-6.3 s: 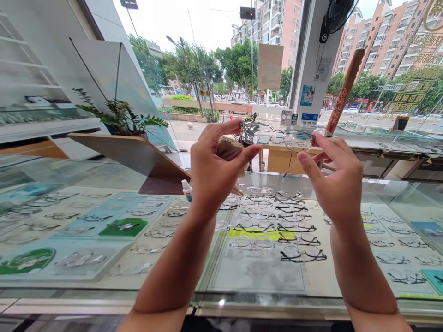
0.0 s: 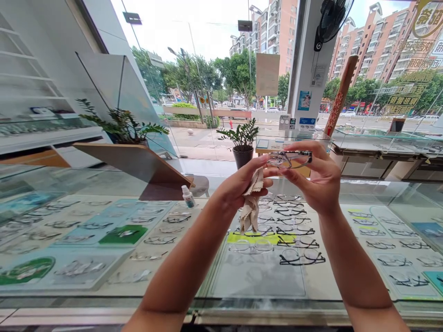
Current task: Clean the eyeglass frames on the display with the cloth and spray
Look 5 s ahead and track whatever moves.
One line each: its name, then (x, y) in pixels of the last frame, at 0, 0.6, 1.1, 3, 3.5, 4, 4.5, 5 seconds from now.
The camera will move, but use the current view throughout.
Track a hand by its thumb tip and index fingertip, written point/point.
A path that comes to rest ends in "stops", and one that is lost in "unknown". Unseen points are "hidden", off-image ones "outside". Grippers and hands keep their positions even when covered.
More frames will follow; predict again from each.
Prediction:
thin metal-rimmed eyeglasses: (288, 159) (252, 181) hidden hidden hidden hidden hidden hidden
black-framed eyeglasses: hidden hidden hidden (236, 200) (296, 185) (283, 190) (272, 192) (277, 199)
beige cleaning cloth: (252, 198) (74, 171) (59, 174) hidden (165, 226) (251, 207) (259, 206) (252, 213)
left hand: (274, 155)/(275, 166) outside outside unknown
right hand: (281, 165)/(277, 157) (253, 194)/(260, 191) (225, 218)/(230, 212) (240, 198)/(243, 201) (297, 184)/(295, 187) (285, 188)/(283, 193) (277, 197)/(275, 197) (279, 194)/(281, 201)

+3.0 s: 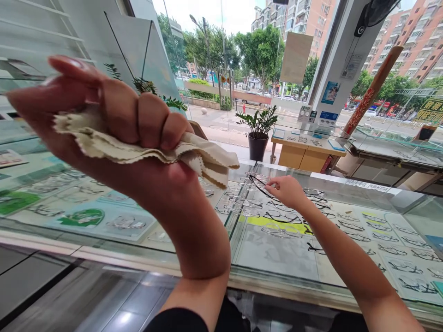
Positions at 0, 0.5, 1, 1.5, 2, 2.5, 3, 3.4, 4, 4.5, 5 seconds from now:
black-framed eyeglasses: (262, 186) (321, 181) (309, 184) (300, 184) (305, 192) (313, 191) (312, 202) (306, 197) (304, 196) (308, 194) (304, 193)
beige cleaning cloth: hidden (297, 205) (280, 195) (287, 196) (281, 201) (275, 206) (272, 218) (279, 212) (280, 212) (269, 205) (270, 201)
right hand: (266, 185)/(267, 188) (324, 181)/(319, 183) (314, 183)/(309, 187) (306, 190)/(301, 190) (311, 187)/(308, 195) (315, 186)/(313, 192) (318, 199)/(312, 205) (312, 195)/(305, 200) (309, 194)/(305, 196) (312, 192)/(314, 196) (309, 191)/(310, 196)

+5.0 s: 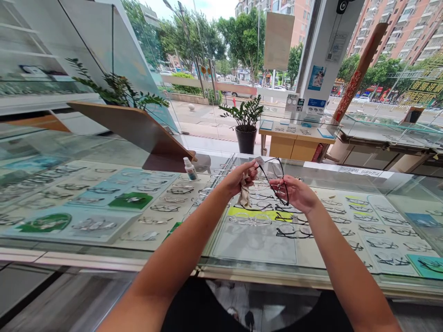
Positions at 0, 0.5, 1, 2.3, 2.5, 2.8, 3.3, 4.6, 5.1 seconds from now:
black-framed eyeglasses: (278, 180) (283, 172) (283, 171) (315, 159) (315, 159) (316, 159) (305, 164) (275, 181) (283, 176)
beige cleaning cloth: (244, 191) (247, 183) (254, 194) (166, 167) (176, 172) (199, 177) (252, 188) (243, 203) (243, 207)
small spray bottle: (190, 170) (190, 170) (190, 170) (192, 163) (192, 162) (187, 158) (248, 163) (261, 181) (267, 185)
left hand: (258, 158)/(254, 168) (251, 160)/(258, 155) (269, 164)/(266, 170) (193, 154)/(183, 155) (204, 166)/(192, 162) (200, 157)/(194, 155) (254, 165)/(251, 160) (266, 168)/(259, 190) (273, 177)/(259, 200)
right hand: (282, 178)/(284, 183) (288, 172)/(288, 180) (287, 173)/(285, 179) (315, 160)/(314, 162) (314, 160)/(314, 161) (315, 160)/(314, 161) (302, 166)/(302, 167) (273, 184)/(275, 188) (282, 176)/(281, 179)

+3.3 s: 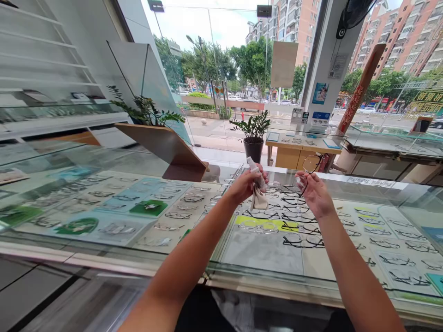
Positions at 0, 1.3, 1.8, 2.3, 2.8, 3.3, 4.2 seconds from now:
black-framed eyeglasses: (310, 173) (281, 190) (289, 185) (292, 183) (293, 181) (292, 182) (296, 180)
beige cleaning cloth: (260, 196) (251, 211) (251, 215) (238, 195) (212, 191) (212, 183) (211, 164)
small spray bottle: (256, 173) (268, 190) (273, 194) (247, 169) (212, 168) (205, 175) hidden
left hand: (261, 174)/(259, 170) (273, 177)/(266, 199) (279, 186)/(266, 208) (252, 171)/(250, 176) (217, 167)/(214, 169) (210, 175)/(205, 175) (208, 152)/(200, 143)
right hand: (307, 176)/(307, 177) (279, 193)/(281, 197) (288, 185)/(287, 188) (291, 182)/(292, 185) (293, 181)/(294, 184) (292, 182)/(293, 185) (296, 180)/(296, 183)

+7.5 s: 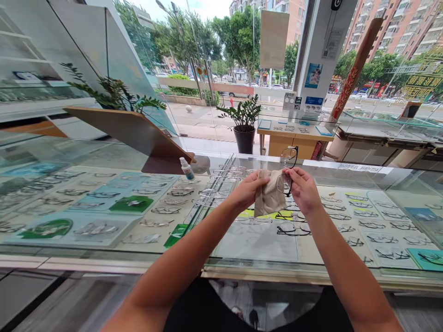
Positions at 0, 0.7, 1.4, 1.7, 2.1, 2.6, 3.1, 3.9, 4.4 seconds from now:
black-framed eyeglasses: (289, 170) (297, 165) (292, 171) (287, 172) (290, 171) (288, 171) (286, 173) (294, 124) (288, 123)
beige cleaning cloth: (271, 194) (274, 190) (272, 191) (274, 194) (277, 195) (276, 198) (277, 201) (282, 159) (276, 157)
left hand: (272, 177)/(272, 174) (268, 171)/(269, 182) (268, 169)/(269, 180) (271, 173)/(279, 181) (276, 178)/(280, 180) (284, 185)/(276, 180) (285, 189)/(286, 193) (304, 148)/(295, 144) (296, 136)/(288, 144)
right hand: (288, 169)/(288, 171) (300, 164)/(299, 166) (291, 168)/(290, 171) (285, 170)/(285, 174) (288, 168)/(288, 172) (288, 170)/(287, 174) (287, 172)/(286, 176) (294, 123)/(290, 133) (289, 123)/(284, 127)

